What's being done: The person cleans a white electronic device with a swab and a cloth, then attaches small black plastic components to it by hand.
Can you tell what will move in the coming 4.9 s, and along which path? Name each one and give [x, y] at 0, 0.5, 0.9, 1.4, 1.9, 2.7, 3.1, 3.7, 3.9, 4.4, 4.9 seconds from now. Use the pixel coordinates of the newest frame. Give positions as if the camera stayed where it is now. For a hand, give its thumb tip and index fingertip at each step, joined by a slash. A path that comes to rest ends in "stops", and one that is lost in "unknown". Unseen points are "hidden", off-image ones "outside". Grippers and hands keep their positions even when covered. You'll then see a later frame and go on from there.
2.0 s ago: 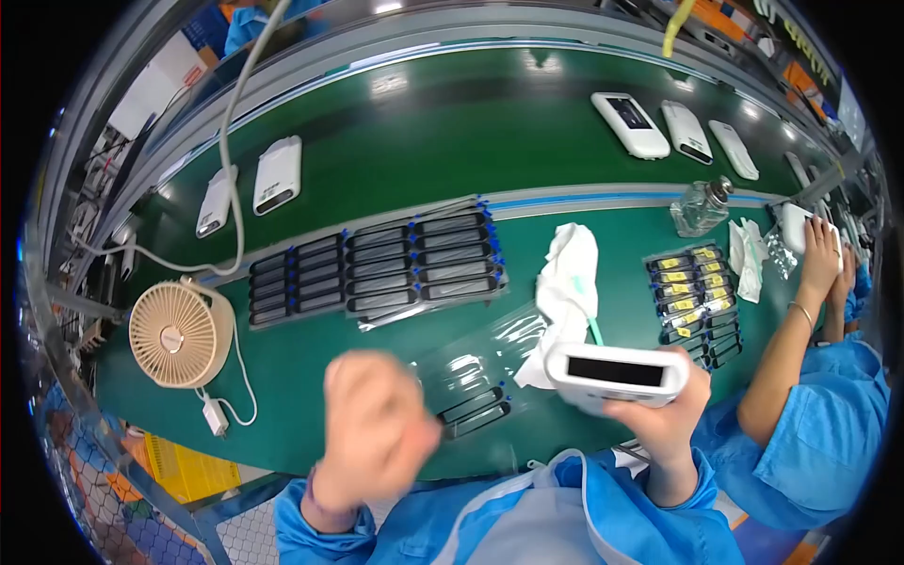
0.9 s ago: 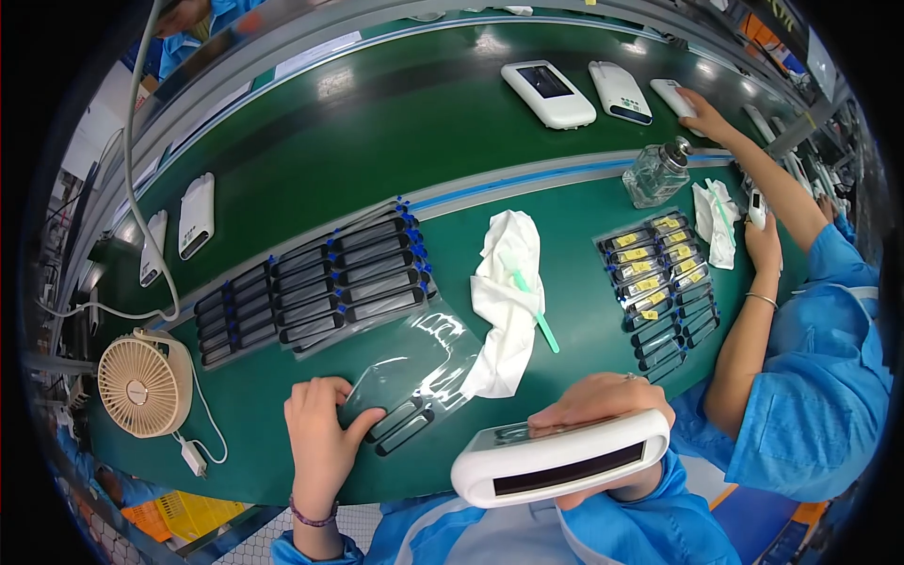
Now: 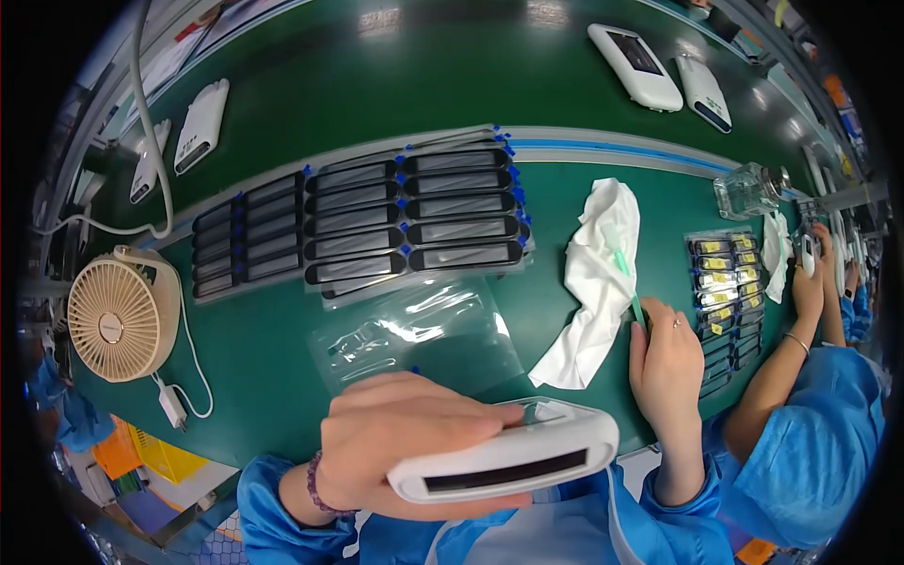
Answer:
white electronic device with screen: [506, 455] [506, 456] [506, 454] [508, 452] [510, 452] [524, 368] [522, 380] stops
green cleaning swab with white tip: [630, 287] [774, 331] [710, 432] [690, 452] [681, 457] [620, 289] stops
clear plastic backing sheet: [417, 339] [417, 339] [417, 339] [417, 339] [417, 339] [417, 339] [417, 339] [347, 444] [342, 455] [342, 349] [346, 361]
black oblong plastic window cover: [379, 392] [379, 392] [379, 392] [379, 392] [379, 392] [379, 392] [379, 392] [348, 482] [343, 487] [442, 456] [543, 410]
left hand: [509, 498]/[505, 412] [523, 492]/[506, 418] [525, 487]/[503, 414] [529, 486]/[504, 406] [524, 498]/[506, 405] [535, 482]/[558, 435] [362, 359]/[327, 301] [316, 454]/[343, 454] [311, 455]/[335, 460] [290, 389]/[275, 372] [469, 475]/[429, 398]
right hand: [640, 327]/[644, 304] [761, 430]/[750, 396] [840, 448]/[797, 441] [832, 461]/[777, 458] [805, 467]/[778, 457] [642, 340]/[643, 304] [412, 509]/[399, 485] [391, 466]/[389, 446] [384, 473]/[395, 471] [458, 486]/[480, 494] [598, 391]/[596, 404]

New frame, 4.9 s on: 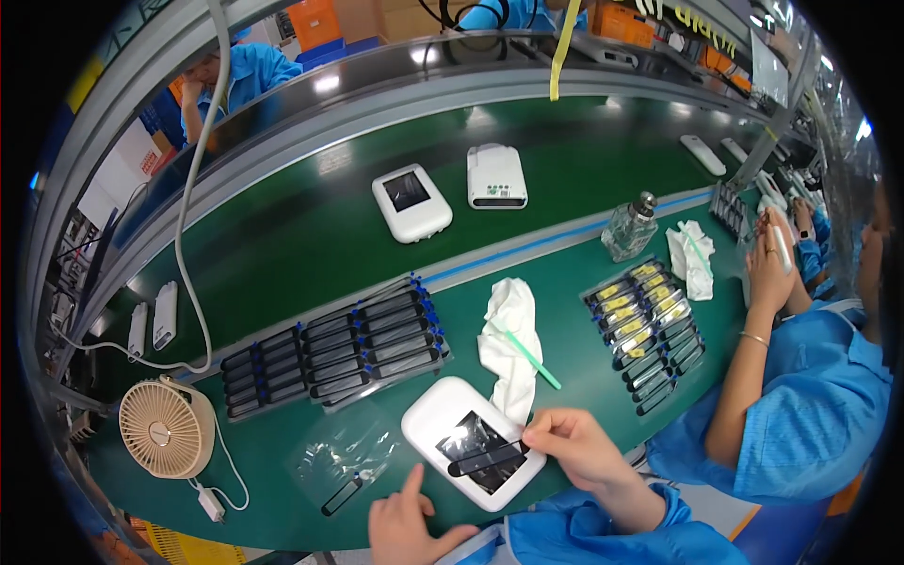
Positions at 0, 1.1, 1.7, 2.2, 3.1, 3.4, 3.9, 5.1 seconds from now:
white electronic device with screen: [470, 441] [458, 451] [439, 465] [447, 467] [446, 468] [442, 469] [440, 471] [428, 468]
green cleaning swab with white tip: [527, 356] [527, 356] [527, 356] [527, 356] [527, 356] [527, 356] [519, 344] [487, 427]
black oblong plastic window cover: [487, 458] [454, 455] [431, 470] [439, 472] [436, 473] [435, 473] [437, 477] [420, 469]
left hand: [464, 533]/[413, 475] [435, 484]/[395, 436] [429, 499]/[387, 477] [426, 497]/[388, 476] [430, 499]/[386, 476] [430, 501]/[375, 471] [411, 492]/[389, 480] [413, 485]/[391, 482]
right hand: [529, 435]/[533, 445] [493, 437]/[500, 425] [487, 454]/[490, 445] [414, 507]/[406, 506] [378, 558]/outside [440, 543]/outside [531, 362]/[528, 351] [555, 421]/[536, 430]

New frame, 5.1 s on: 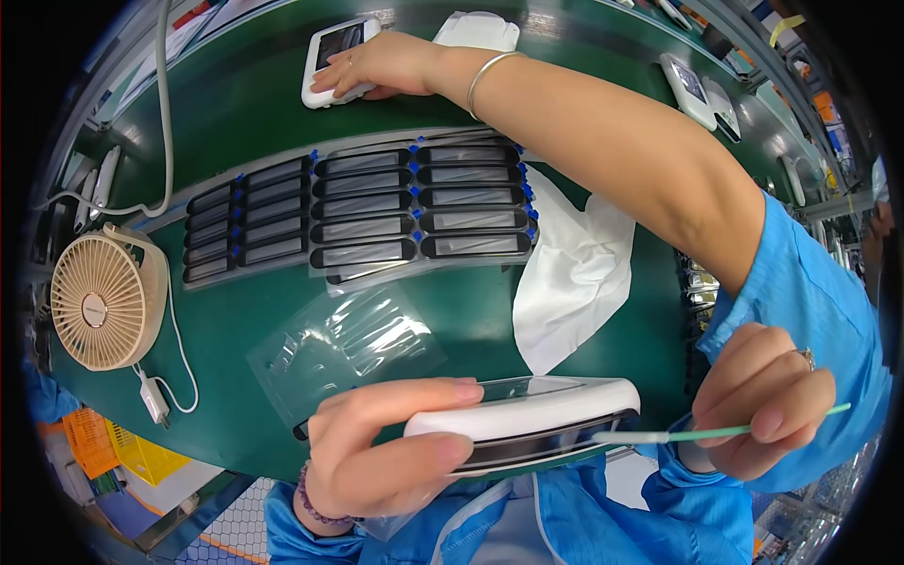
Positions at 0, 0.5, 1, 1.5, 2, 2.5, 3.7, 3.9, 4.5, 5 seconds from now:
white electronic device with screen: [525, 422] [557, 438] [562, 439] [562, 439] [568, 447] [567, 449] [557, 451] [548, 448] [559, 453] [557, 449]
green cleaning swab with white tip: [713, 432] [738, 491] [770, 468] [789, 362] [726, 393] [732, 394] [722, 400] [758, 394] [746, 484] [728, 543]
black oblong plastic window cover: [540, 444] [568, 463] [572, 465] [573, 463] [573, 475] [574, 477] [562, 479] [550, 480] [557, 487] [558, 482]
left hand: [498, 449]/[483, 455] [504, 455]/[487, 456] [509, 456]/[492, 455] [508, 459]/[493, 456] [521, 471]/[475, 454] [486, 477]/[505, 413] [458, 488]/[470, 401] [461, 491]/[468, 441] [466, 499]/[473, 472] [464, 498]/[472, 421]
right hand: [822, 478]/[776, 468] [814, 491]/[765, 483] [837, 469]/[791, 463] [771, 480]/[779, 435] [625, 480]/[675, 444] [630, 499]/[683, 442] [621, 482]/[661, 448] [689, 489]/[716, 443] [828, 464]/[747, 477] [811, 505]/[698, 522]

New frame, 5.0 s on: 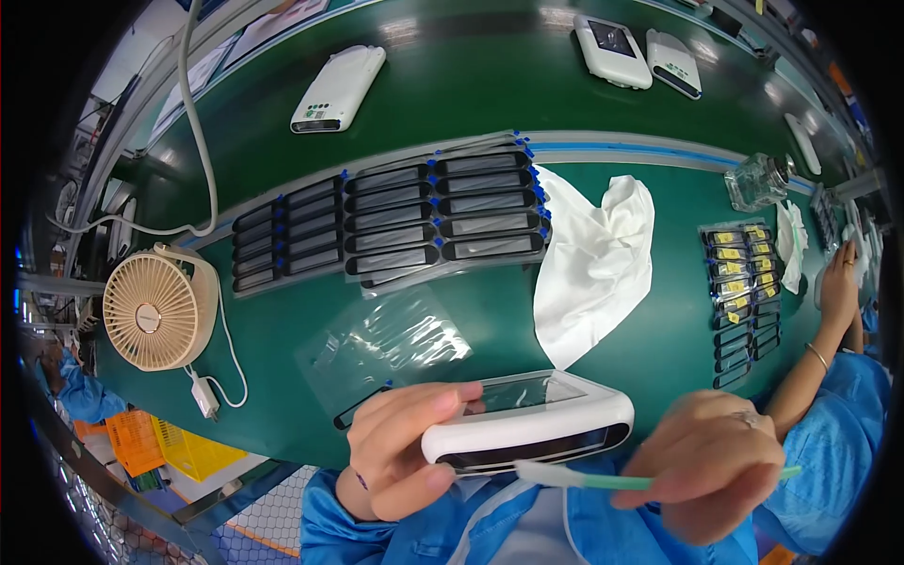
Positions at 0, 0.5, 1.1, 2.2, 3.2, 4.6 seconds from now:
white electronic device with screen: [528, 421] [525, 426] [529, 426] [520, 420] [397, 119] [241, 87]
white electronic device with screen: [612, 51] [612, 51] [612, 51] [612, 51] [612, 51] outside
green cleaning swab with white tip: [636, 483] [742, 419] [741, 430] [739, 372] hidden [619, 300]
black oblong plastic window cover: [533, 451] [525, 456] [533, 457] [523, 451] hidden [223, 131]
left hand: [456, 471]/[447, 398] [460, 467]/[453, 457] [462, 470]/[455, 455] [453, 474]/[445, 408] [325, 138]/[308, 132] [547, 502]/[564, 394]
right hand: [782, 461]/[657, 480] [831, 416]/[767, 419] [842, 417]/[765, 431] [811, 469]/[753, 408] [532, 340]/[561, 291] [632, 474]/[629, 386]

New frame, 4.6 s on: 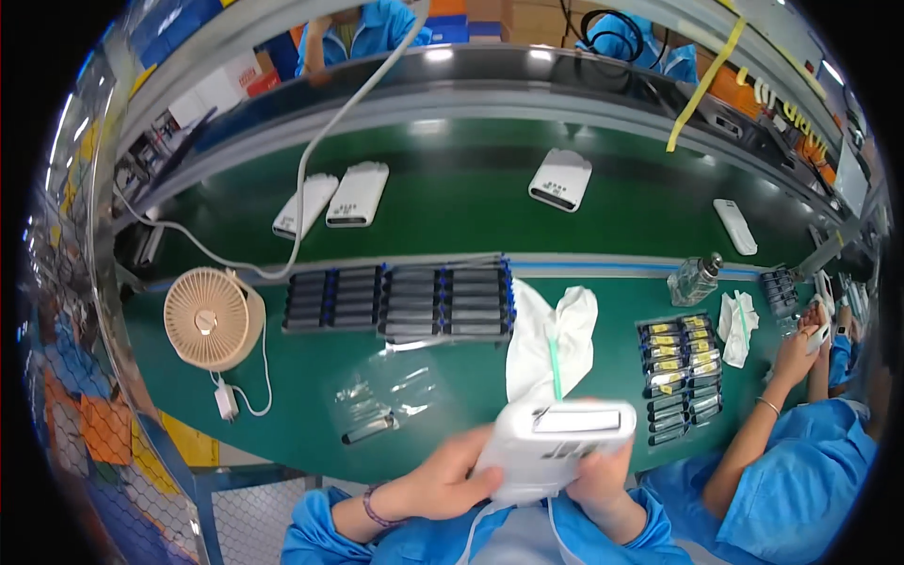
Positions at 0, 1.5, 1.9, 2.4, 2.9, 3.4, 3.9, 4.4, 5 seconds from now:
white electronic device with screen: [555, 445] [601, 419] [595, 422] [495, 407] [445, 363] [446, 368] [453, 375] [470, 373] [462, 373]
green cleaning swab with white tip: [555, 360] [555, 360] [555, 360] [555, 360] [558, 368] [494, 383] stops
white cleaning cloth: [549, 339] [549, 339] [549, 339] [549, 339] [549, 339] [563, 329] [732, 294] [738, 276] [731, 287]
left hand: [499, 479]/[518, 422] [327, 381]/[321, 406] [322, 384]/[307, 407] [450, 471]/[433, 391] [412, 403]/[367, 348] [403, 408]/[359, 352] [410, 411]/[374, 359] [429, 413]/[391, 361] [419, 410]/[382, 358]
right hand: [560, 467]/[561, 415] [582, 487]/[604, 420] [573, 496]/[598, 425] [487, 442]/[498, 406] [564, 401]/[578, 403] [497, 366]/[517, 368] [791, 306]/[780, 295] [726, 271]/[730, 291] [725, 288]/[729, 308]

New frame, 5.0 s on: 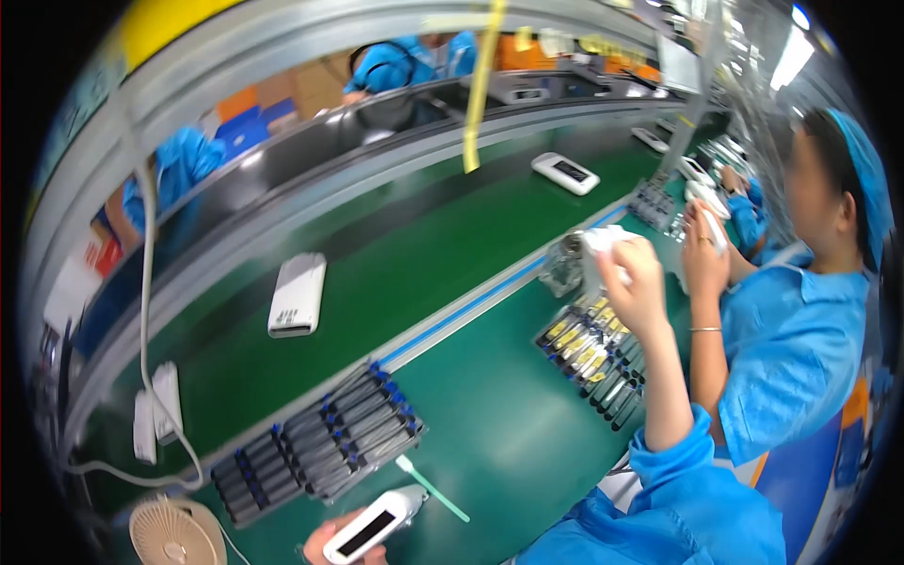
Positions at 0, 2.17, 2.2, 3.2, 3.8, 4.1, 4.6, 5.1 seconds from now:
white electronic device with screen: [374, 524] [379, 549] [380, 548] [381, 550] [375, 546] [379, 544] [379, 554] hidden
white cleaning cloth: [605, 251] [331, 527] [330, 527] [330, 538] [339, 519] [358, 511] [318, 526] [284, 543]
left hand: [373, 553]/[313, 522] [418, 554]/[351, 520] [418, 552]/[351, 519] [419, 553]/[357, 522] [416, 556]/[350, 518] [415, 557]/[352, 520] [418, 555]/[360, 521] [405, 547]/[357, 527]
right hand: [599, 259]/[614, 273] [425, 544]/[383, 545] [423, 544]/[380, 544] [420, 549]/[391, 557] [430, 535]/[401, 535] [448, 521]/[398, 516] [425, 554]/[380, 549] [392, 564]/[340, 558]

